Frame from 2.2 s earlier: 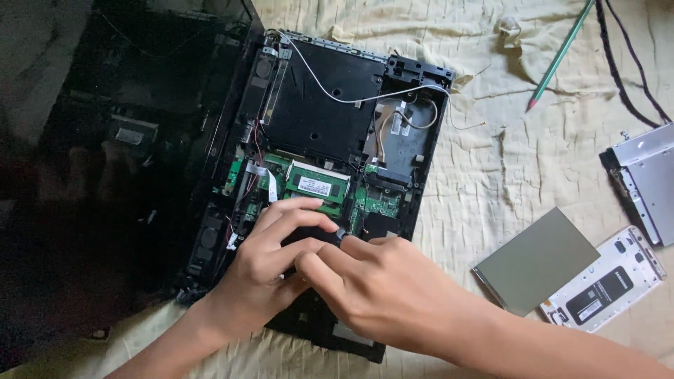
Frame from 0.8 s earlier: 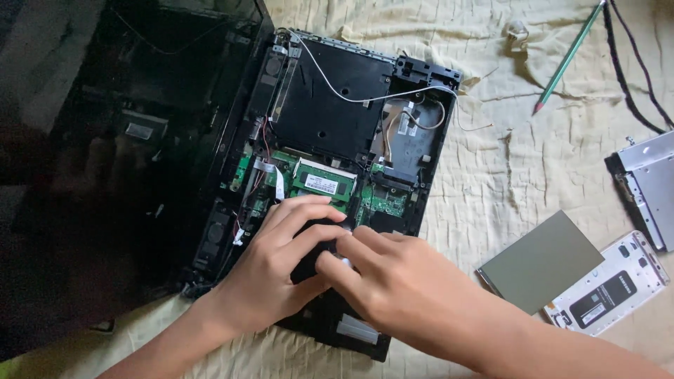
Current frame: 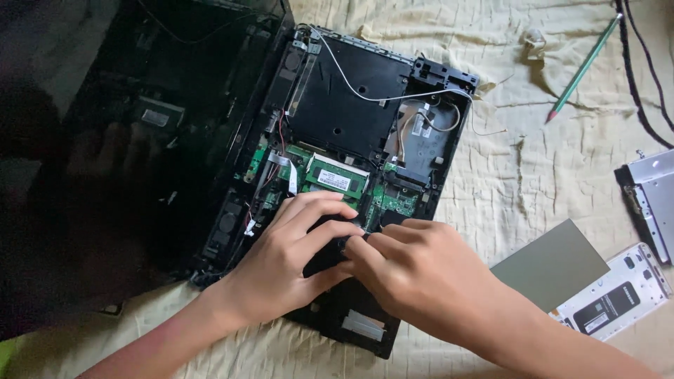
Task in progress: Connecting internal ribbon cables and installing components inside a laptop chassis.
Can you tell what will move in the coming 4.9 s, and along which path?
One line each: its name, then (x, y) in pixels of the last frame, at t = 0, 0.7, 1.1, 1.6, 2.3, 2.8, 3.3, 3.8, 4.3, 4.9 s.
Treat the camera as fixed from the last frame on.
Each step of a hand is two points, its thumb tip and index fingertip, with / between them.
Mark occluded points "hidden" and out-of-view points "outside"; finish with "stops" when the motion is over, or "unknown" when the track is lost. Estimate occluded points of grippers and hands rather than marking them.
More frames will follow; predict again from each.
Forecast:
small white screwdriver: hidden hidden hidden hidden hidden hidden hidden (511, 130) (425, 149) (401, 141)
left hand: (359, 268)/(360, 231) (357, 264)/(355, 234) (358, 269)/(355, 234) (359, 268)/(362, 229) (360, 267)/(359, 232) (359, 264)/(357, 231) (357, 272)/(358, 224) (358, 260)/(363, 228) (344, 232)/(343, 198) (344, 233)/(344, 201)
right hand: (351, 255)/(368, 261) (340, 259)/(342, 258) (344, 263)/(343, 261) (336, 265)/(348, 259) (339, 267)/(341, 257) (347, 264)/(338, 256) (345, 264)/(344, 260) (472, 144)/(480, 114) (417, 154)/(414, 139) (398, 146)/(395, 134)

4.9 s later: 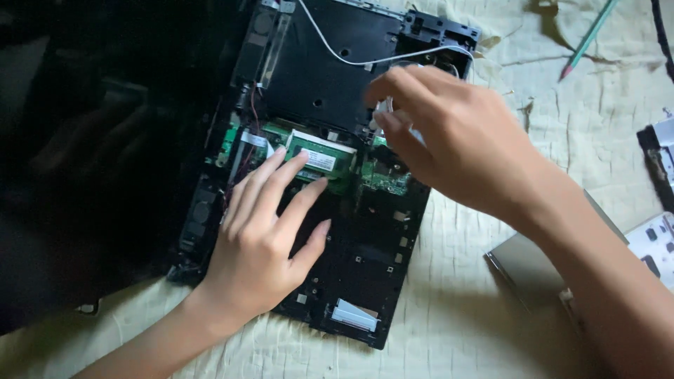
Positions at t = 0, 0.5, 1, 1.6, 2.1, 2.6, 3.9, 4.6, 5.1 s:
white Samsung phone frame: (630, 263) (630, 263) (630, 263) (632, 291) (561, 215) (435, 76) (407, 136) (404, 131) (403, 131)
small white screwdriver: (382, 112) (610, 159) outside outside outside outside hidden (562, 55) (539, 68)
left hand: (325, 220)/(324, 184) (318, 213)/(323, 177) (328, 221)/(327, 175) (455, 291)/(461, 213) (364, 178)/(365, 144) (293, 153)/(311, 120) (390, 219)/(399, 155) (386, 215)/(401, 157) (386, 214)/(403, 155)

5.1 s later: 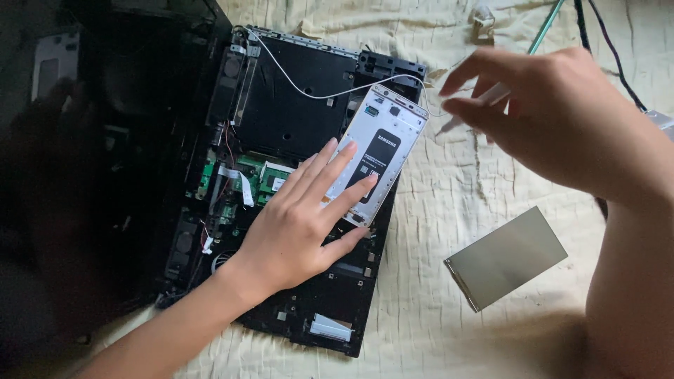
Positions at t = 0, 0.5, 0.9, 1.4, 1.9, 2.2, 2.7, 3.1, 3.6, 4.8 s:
small white screwdriver: (481, 102) (476, 108) (478, 111) (473, 104) (468, 121) (471, 113) (462, 111) (453, 109) (443, 116) (441, 122)
right hand: (451, 108)/(452, 99) (445, 118)/(441, 106) (445, 115)/(440, 106) (449, 116)/(438, 91) (442, 110)/(440, 111) (442, 118)/(441, 109) (436, 116)/(430, 106) (429, 112)/(428, 112) (424, 114)/(422, 115) (424, 129)/(421, 112)

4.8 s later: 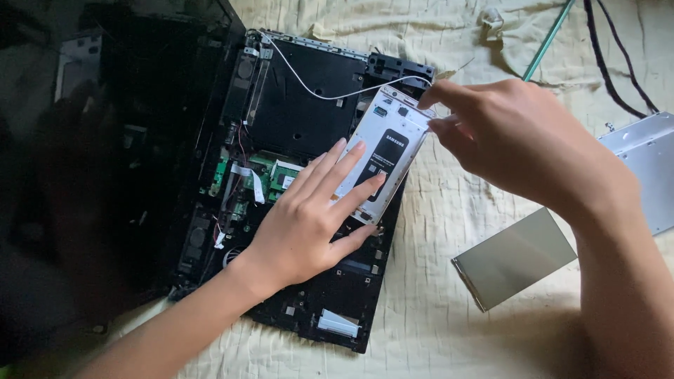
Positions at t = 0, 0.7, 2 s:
right hand: (431, 128)/(428, 111) (433, 98)/(432, 105) (429, 127)/(422, 97)

